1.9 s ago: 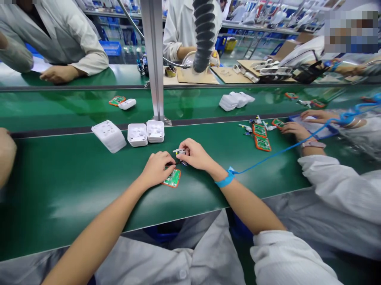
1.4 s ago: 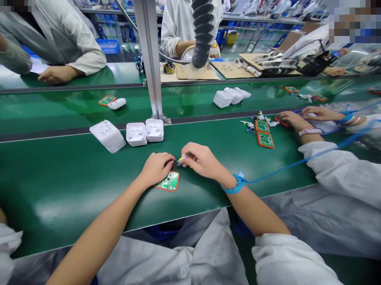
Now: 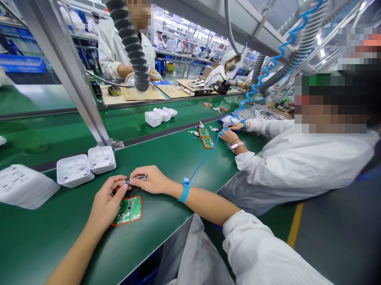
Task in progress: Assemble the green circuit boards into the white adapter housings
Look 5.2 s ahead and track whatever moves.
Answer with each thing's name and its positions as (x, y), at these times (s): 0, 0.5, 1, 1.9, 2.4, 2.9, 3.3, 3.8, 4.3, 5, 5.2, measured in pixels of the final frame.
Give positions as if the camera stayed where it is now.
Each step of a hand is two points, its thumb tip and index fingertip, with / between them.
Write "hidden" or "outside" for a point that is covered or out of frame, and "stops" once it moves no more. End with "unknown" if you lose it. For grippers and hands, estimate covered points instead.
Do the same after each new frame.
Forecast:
green circuit board with orange rim: (127, 211) (127, 217) (125, 216) (126, 217) (125, 220) (122, 219) (125, 213) (143, 202) (155, 195) (154, 201) (146, 203)
white adapter housing: (73, 169) (73, 169) (73, 169) (73, 169) (73, 169) (73, 169) (73, 169) (72, 166) (98, 179) (130, 195) (128, 199)
right hand: (129, 182)/(130, 183) (127, 188)/(129, 189) (127, 188)/(128, 188) (130, 188)/(129, 189) (128, 189)/(126, 190) (127, 188)/(127, 187) (128, 184)/(127, 186) (142, 182)/(146, 171) (137, 180)/(133, 176) (127, 191)/(126, 189) (128, 188)/(124, 191)

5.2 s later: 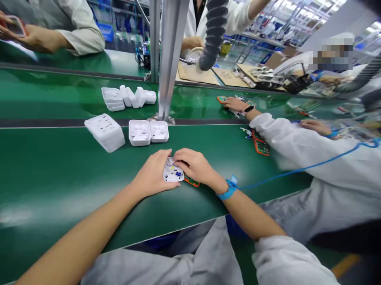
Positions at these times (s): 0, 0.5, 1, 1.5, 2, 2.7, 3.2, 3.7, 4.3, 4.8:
white adapter housing: (173, 170) (175, 170) (173, 172) (172, 174) (170, 174) (171, 171) (175, 170) (174, 174) (173, 203) (173, 204)
left hand: (179, 183)/(174, 152) (181, 187)/(175, 165) (182, 188)/(174, 169) (182, 188)/(173, 170) (181, 187)/(172, 170) (178, 189)/(170, 167) unknown
right hand: (178, 161)/(174, 162) (173, 172)/(173, 165) (174, 168)/(176, 171) (175, 169)/(176, 173) (173, 171)/(176, 176) (179, 174)/(182, 174) (180, 174)/(183, 171) (179, 176)/(184, 175) (180, 207)/(190, 213) (182, 204)/(191, 213)

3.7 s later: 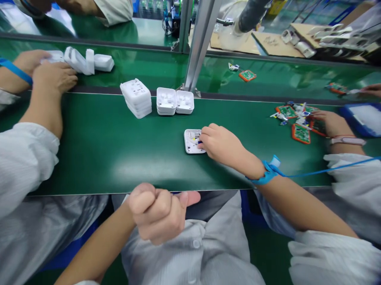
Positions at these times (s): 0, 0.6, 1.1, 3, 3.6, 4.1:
green circuit board with orange rim: hidden (204, 148) (205, 148) (259, 204) (230, 137) (218, 109)
white adapter housing: (195, 141) (194, 165) (194, 165) (226, 192) (216, 128) (202, 122)
left hand: (190, 185)/(177, 194) (181, 198)/(175, 206) (191, 189)/(180, 173) (188, 221)/(190, 200) (210, 134)/(204, 127) (198, 123)/(199, 121)
right hand: (199, 145)/(204, 145) (199, 168)/(208, 176) (201, 166)/(209, 176) (226, 201)/(229, 198) (217, 136)/(215, 137) (204, 128)/(204, 132)

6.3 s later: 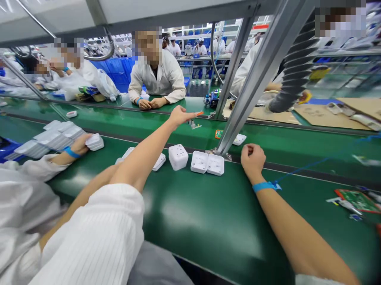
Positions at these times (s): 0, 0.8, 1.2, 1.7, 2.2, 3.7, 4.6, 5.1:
green circuit board with orange rim: hidden (221, 240) (222, 238) (221, 234) (228, 244) (227, 249) (240, 240) (246, 243)
right hand: (244, 148)/(246, 148) (221, 197)/(216, 188) (221, 203)/(218, 196) (222, 207)/(226, 203) (232, 221)/(234, 215) (226, 209)/(224, 211) (237, 198)/(243, 195) (242, 207)/(243, 204)

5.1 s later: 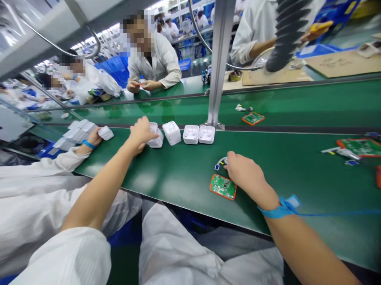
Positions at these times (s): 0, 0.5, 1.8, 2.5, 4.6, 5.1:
green circuit board with orange rim: (223, 187) (222, 177) (231, 160) (228, 161) (264, 114) (233, 109)
white adapter housing: (153, 131) (199, 155) (205, 162) (204, 162) (274, 99) (248, 101)
green circuit board with orange rim: hidden (335, 116) (335, 116) (335, 116) (335, 116) (221, 110)
left hand: (160, 135)/(148, 120) (202, 161)/(197, 148) (215, 181)/(205, 157) (211, 177)/(204, 159) (185, 177)/(189, 162) (174, 166)/(170, 153)
right hand: (228, 165)/(229, 162) (211, 161)/(205, 156) (205, 166)/(206, 168) (205, 164)/(205, 166) (279, 97)/(287, 99) (231, 115)/(242, 108)

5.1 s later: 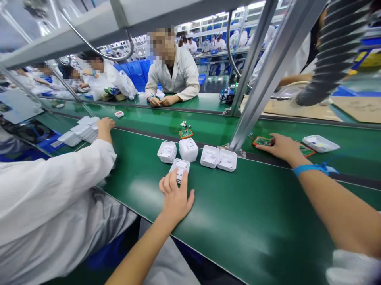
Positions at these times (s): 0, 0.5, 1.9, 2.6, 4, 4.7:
green circuit board with orange rim: (263, 142) (232, 217) (271, 222) (254, 222) (251, 219) (247, 219)
left hand: (190, 190)/(187, 174) (252, 183)/(255, 195) (257, 204)/(255, 185) (271, 206)/(265, 211) (267, 210)/(258, 206) (263, 211)/(251, 207)
right hand: (257, 142)/(269, 137) (244, 214)/(245, 198) (260, 194)/(267, 184) (262, 190)/(259, 182) (264, 197)/(261, 202) (260, 200)/(255, 205)

